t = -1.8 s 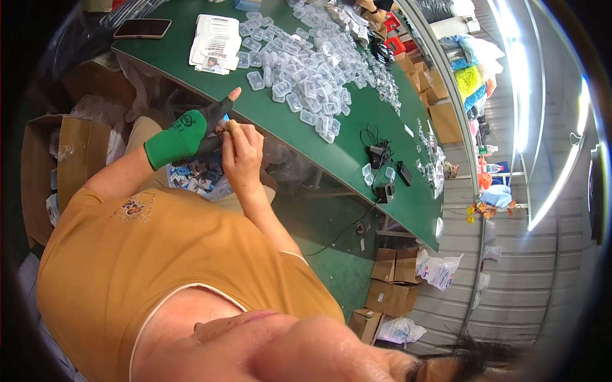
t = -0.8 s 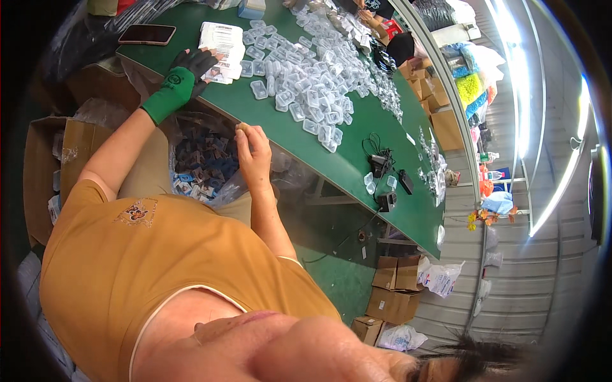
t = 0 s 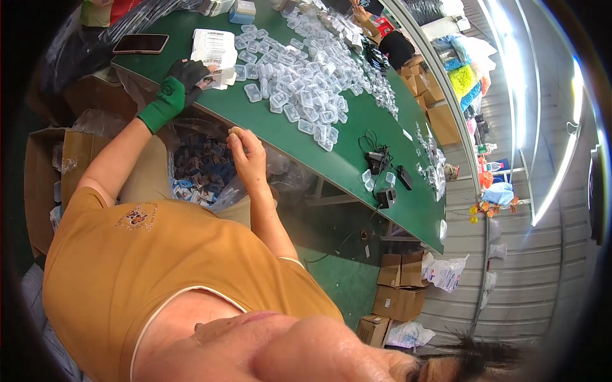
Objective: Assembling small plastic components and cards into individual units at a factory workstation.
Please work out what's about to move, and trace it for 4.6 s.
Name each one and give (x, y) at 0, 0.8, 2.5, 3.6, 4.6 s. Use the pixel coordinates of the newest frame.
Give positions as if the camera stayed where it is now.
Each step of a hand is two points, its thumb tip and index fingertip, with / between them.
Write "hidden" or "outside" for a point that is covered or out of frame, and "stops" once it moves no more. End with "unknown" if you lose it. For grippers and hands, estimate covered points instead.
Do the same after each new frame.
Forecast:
small printed card box: (216, 74) (228, 129) (222, 133) (220, 132) (239, 122)
left hand: (197, 85)/(212, 67) (217, 138)/(225, 114) (217, 149)/(222, 120) (219, 143)/(230, 94) (228, 148)/(236, 106)
right hand: (234, 135)/(234, 129) (239, 127)/(238, 122) (248, 133)/(240, 126) (233, 143)/(236, 130) (237, 135)/(250, 114)

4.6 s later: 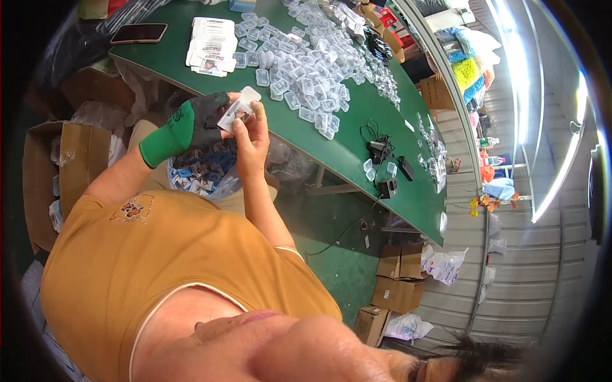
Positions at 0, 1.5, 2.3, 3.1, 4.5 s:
small printed card box: (238, 110) (216, 129) hidden hidden hidden
small printed card box: hidden (210, 67) (211, 64) (229, 103) (212, 114)
clear plastic case: (262, 77) (262, 77) (262, 77) (262, 77) (251, 103)
left hand: (226, 136)/(235, 93) (219, 139)/(221, 87) (201, 69)/(213, 49) (215, 113)/(224, 85) (207, 128)/(210, 101)
right hand: (236, 123)/(250, 101) (229, 134)/(231, 119) (245, 113)/(242, 107) (240, 102)/(240, 95) (256, 109)/(270, 94)

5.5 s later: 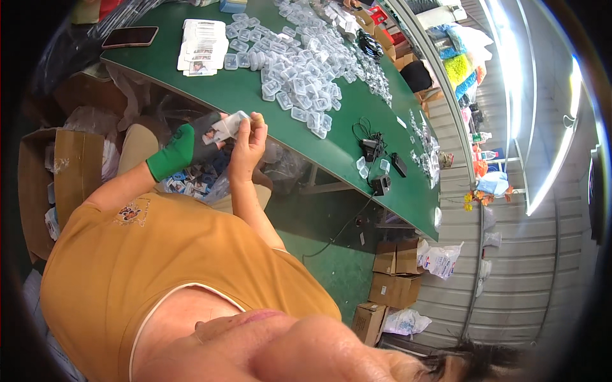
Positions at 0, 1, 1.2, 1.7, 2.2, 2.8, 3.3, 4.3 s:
small printed card box: (222, 129) (222, 134) (221, 127) (215, 127) (214, 138) (221, 131) (223, 138) (255, 106)
left hand: (220, 144)/(225, 116) (221, 148)/(226, 114) (222, 142)/(225, 108) (215, 142)/(216, 120) (217, 146)/(222, 114) (222, 140)/(234, 96) (220, 145)/(238, 103) (226, 127)/(227, 84)
right hand: (245, 121)/(247, 115) (235, 131)/(239, 124) (238, 135)/(244, 126) (239, 133)/(241, 121) (224, 126)/(220, 125) (233, 135)/(232, 130) (237, 133)/(236, 133) (252, 117)/(257, 112)

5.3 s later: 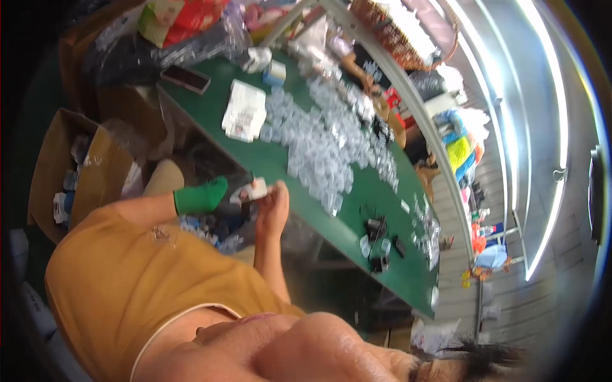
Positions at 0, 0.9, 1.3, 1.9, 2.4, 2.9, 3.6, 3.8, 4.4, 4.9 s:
small printed card box: hidden hidden hidden (241, 129) (239, 162) (253, 142) (251, 130) (248, 131) (261, 153) (237, 187)
left hand: (237, 202)/(251, 180) (244, 200)/(258, 172) (242, 201)/(258, 166) (239, 166)/(253, 139) (224, 161)/(231, 157) (240, 152)/(253, 130) (237, 140)/(247, 116) (238, 135)/(247, 115) (247, 159)/(261, 134) (229, 193)/(239, 178)
right hand: (276, 187)/(267, 182) (252, 194)/(252, 189) (244, 198)/(248, 186) (250, 203)/(253, 197) (245, 193)/(244, 187) (261, 143)/(257, 137) (267, 141)/(268, 134) (266, 137)/(268, 133) (266, 153)/(263, 148) (247, 192)/(242, 187)

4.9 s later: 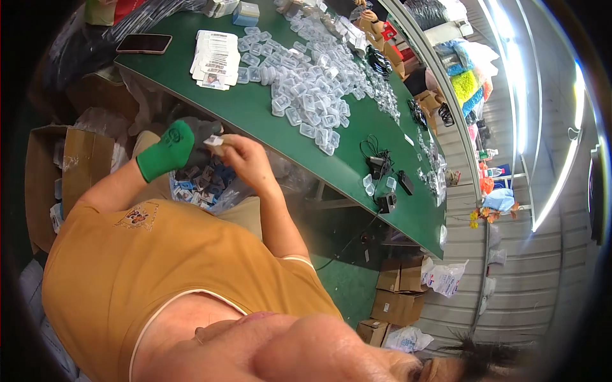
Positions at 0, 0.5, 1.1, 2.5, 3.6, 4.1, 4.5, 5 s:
small printed card box: (214, 142) (203, 145) (213, 142) (210, 155) (202, 143) (237, 124) (232, 135) (230, 132)
left hand: (209, 150)/(217, 131) (205, 159)/(207, 136) (212, 158)/(215, 127) (210, 165)/(218, 123) (206, 158)/(212, 105) (216, 151)/(220, 106) (219, 151)/(227, 121) (219, 159)/(228, 126)
right hand: (227, 145)/(222, 140) (254, 118)/(271, 102) (241, 129)/(246, 120) (224, 148)/(224, 147) (227, 147)/(226, 133) (241, 132)/(250, 120) (229, 151)/(249, 127) (223, 144)/(230, 129)

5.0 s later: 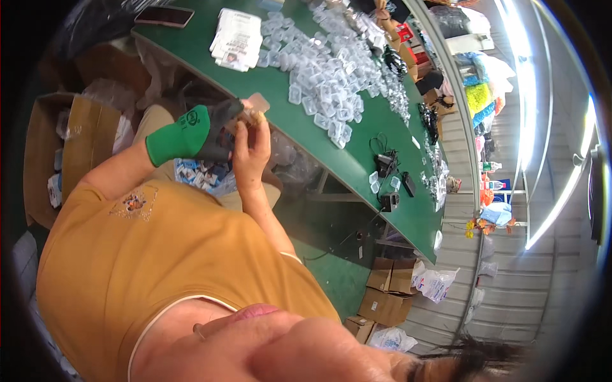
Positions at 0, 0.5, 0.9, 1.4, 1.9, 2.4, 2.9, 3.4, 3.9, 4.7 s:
small printed card box: (249, 112) (220, 131) (202, 142) (202, 148) hidden hidden hidden hidden hidden hidden
small printed card box: hidden hidden hidden (230, 59) (230, 59) (230, 59) (237, 55) (242, 131) (217, 116) (226, 131)
clear plastic case: (295, 94) (295, 94) (295, 94) (295, 94) (295, 94) (295, 94) (295, 94) (295, 94) (278, 104) (246, 124)
left hand: (232, 138)/(246, 105) (218, 145)/(231, 104) (198, 151)/(206, 115) (203, 152)/(207, 108) (218, 149)/(226, 114) (219, 66)/(234, 42) (222, 63)/(233, 47) (232, 140)/(247, 111) (223, 130)/(220, 107) (223, 143)/(230, 114)
right hand: (238, 123)/(247, 109) (225, 129)/(225, 123) (209, 137)/(211, 136) (214, 149)/(212, 136) (242, 141)/(249, 127) (228, 138)/(228, 131) (247, 125)/(251, 117) (252, 129)/(248, 124) (270, 106)/(290, 92) (245, 127)/(249, 116)

